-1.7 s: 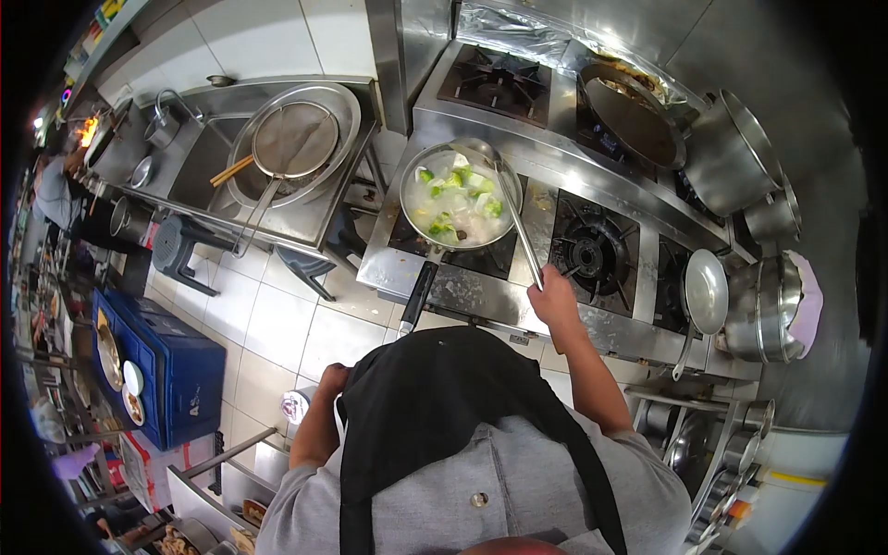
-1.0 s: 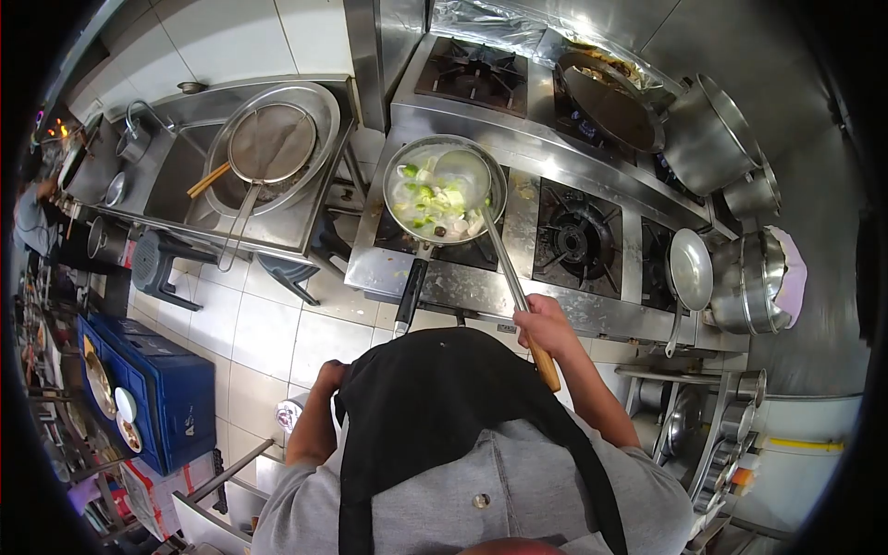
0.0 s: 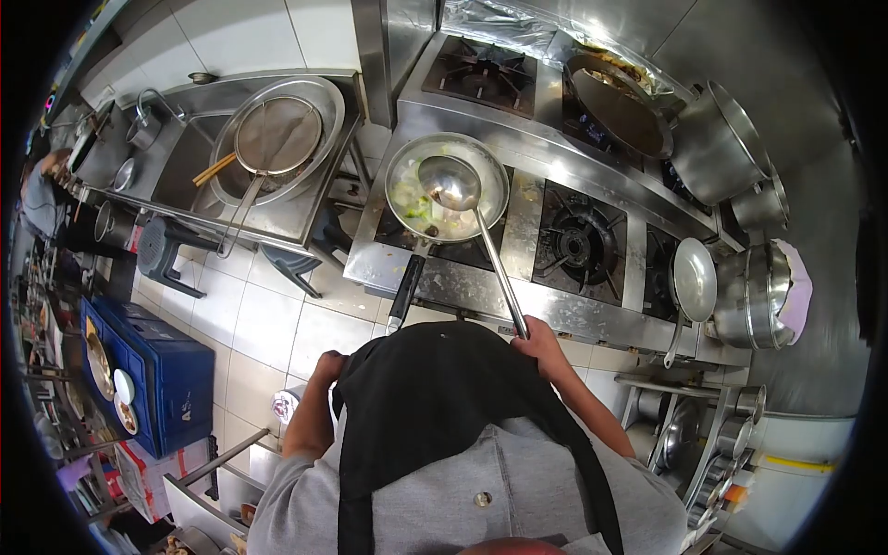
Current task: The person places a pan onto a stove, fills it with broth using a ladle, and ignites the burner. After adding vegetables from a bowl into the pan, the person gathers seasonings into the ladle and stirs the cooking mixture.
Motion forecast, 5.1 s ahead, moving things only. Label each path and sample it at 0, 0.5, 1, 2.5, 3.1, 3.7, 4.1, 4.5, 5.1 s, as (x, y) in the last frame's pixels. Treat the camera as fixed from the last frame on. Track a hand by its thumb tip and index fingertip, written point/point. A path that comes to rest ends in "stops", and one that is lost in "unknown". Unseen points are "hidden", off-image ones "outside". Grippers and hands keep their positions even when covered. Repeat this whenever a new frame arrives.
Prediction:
long metal ladle with wooden handle: (493, 255) (500, 230) (504, 198) (479, 262) (489, 224) (503, 203) (488, 241) (495, 261) (485, 263)
right hand: (516, 339)/(521, 335) (511, 309)/(515, 305) (534, 272)/(541, 265) (520, 345)/(528, 337) (532, 297)/(536, 286) (532, 273)/(539, 266) (513, 314)/(520, 308) (526, 349)/(532, 342) (521, 341)/(530, 334)

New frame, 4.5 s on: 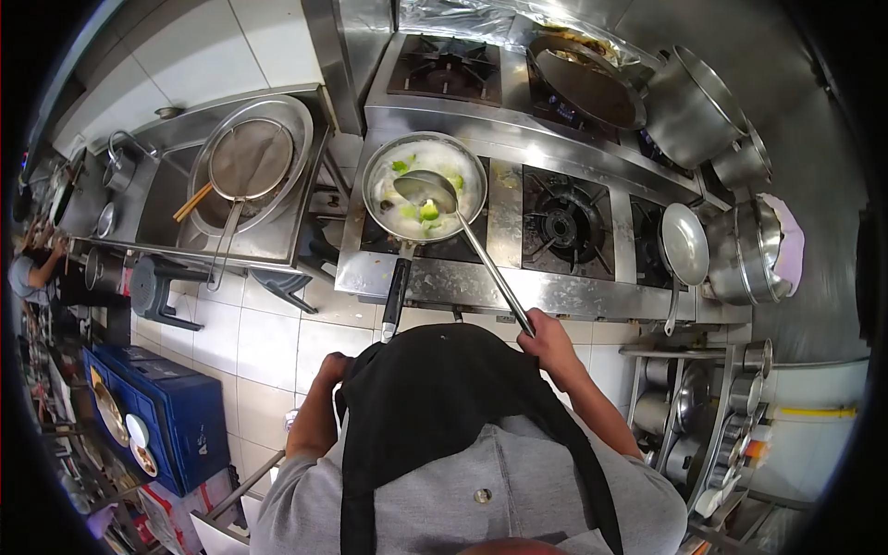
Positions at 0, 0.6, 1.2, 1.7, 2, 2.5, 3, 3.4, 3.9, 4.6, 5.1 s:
long metal ladle with wooden handle: (481, 254) (472, 257) (481, 209) (490, 219) (500, 218) (500, 220) (495, 222) (489, 224) (475, 237) (437, 238) (393, 235)
left hand: (355, 368)/(353, 363) (348, 371)/(347, 370) (346, 390)/(344, 393) (352, 379)/(348, 380) (352, 374)/(353, 372) (354, 384)/(352, 379) (349, 379)/(349, 378) (341, 370)/(341, 370) (320, 377)/(321, 383) (341, 388)/(341, 385) (336, 394)/(337, 393)
right hand: (524, 337)/(530, 329) (518, 330)/(527, 321) (521, 279)/(528, 272) (517, 290)/(523, 289) (522, 292)/(528, 291) (526, 291)/(532, 290) (517, 296)/(526, 294) (510, 301)/(518, 301) (487, 320)/(498, 320) (436, 288)/(439, 283) (370, 284)/(379, 274)

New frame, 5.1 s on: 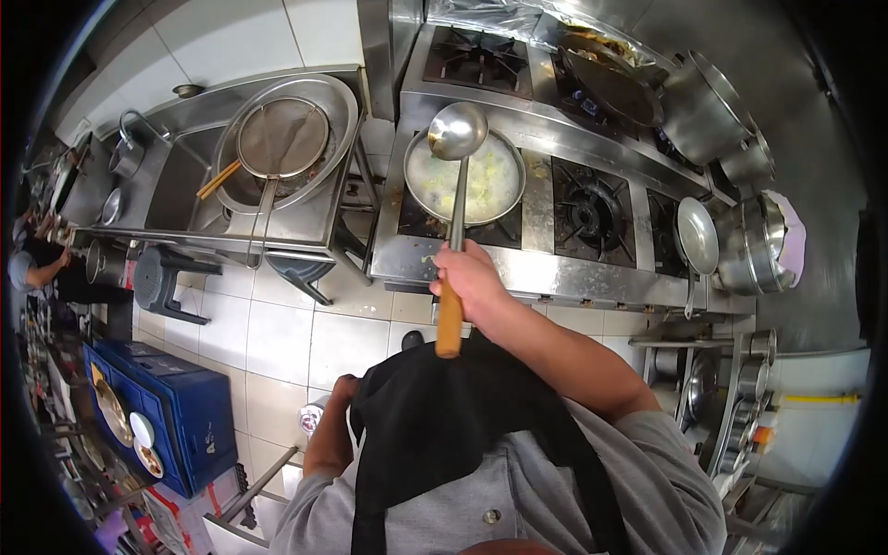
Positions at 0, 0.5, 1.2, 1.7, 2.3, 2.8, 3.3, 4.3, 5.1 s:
long metal ladle with wooden handle: (459, 211) (422, 220) (444, 224) (534, 228) (539, 249) (524, 222) (526, 202) (522, 235) (535, 211)
left hand: (365, 384)/(364, 383) (351, 366)/(351, 372) (357, 366)/(357, 372) (363, 373)/(362, 378) (386, 361)/(380, 358) stops
right hand: (434, 260)/(443, 250) (395, 256)/(403, 251) (430, 274)/(438, 266) (559, 296)/(560, 290) (594, 318)/(594, 309) (571, 285)/(575, 272) (569, 264)/(574, 252) (544, 289)/(547, 288) (574, 281)/(577, 268)

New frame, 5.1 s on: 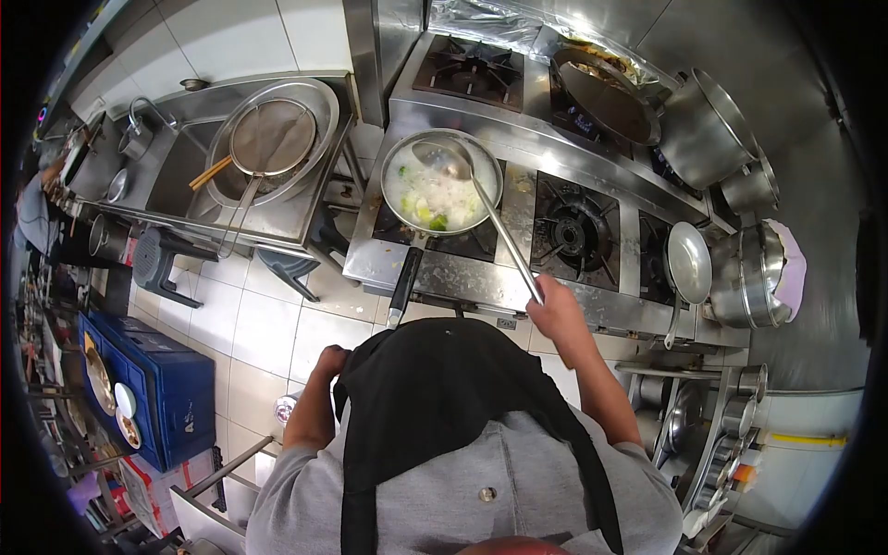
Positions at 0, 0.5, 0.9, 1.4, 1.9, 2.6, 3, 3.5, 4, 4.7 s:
long metal ladle with wooden handle: (498, 225) (502, 217) (495, 255) (506, 229) (488, 204) (490, 240) (487, 269) (479, 250) (478, 227) (476, 251)
left hand: (351, 360)/(350, 356) (349, 372)/(347, 368) (347, 364)/(343, 365) (350, 365)/(349, 363) (339, 375)/(337, 377) (352, 365)/(352, 362) (356, 347)/(352, 349) (350, 363)/(349, 360) stops
right hand: (533, 299)/(539, 286) (529, 286)/(537, 275) (511, 313)/(515, 315) (528, 295)/(537, 286) (521, 254)/(527, 243) (524, 319)/(531, 310) (525, 346)/(529, 337) (515, 325)/(521, 317) (513, 294)/(520, 285) (504, 317)/(512, 316)

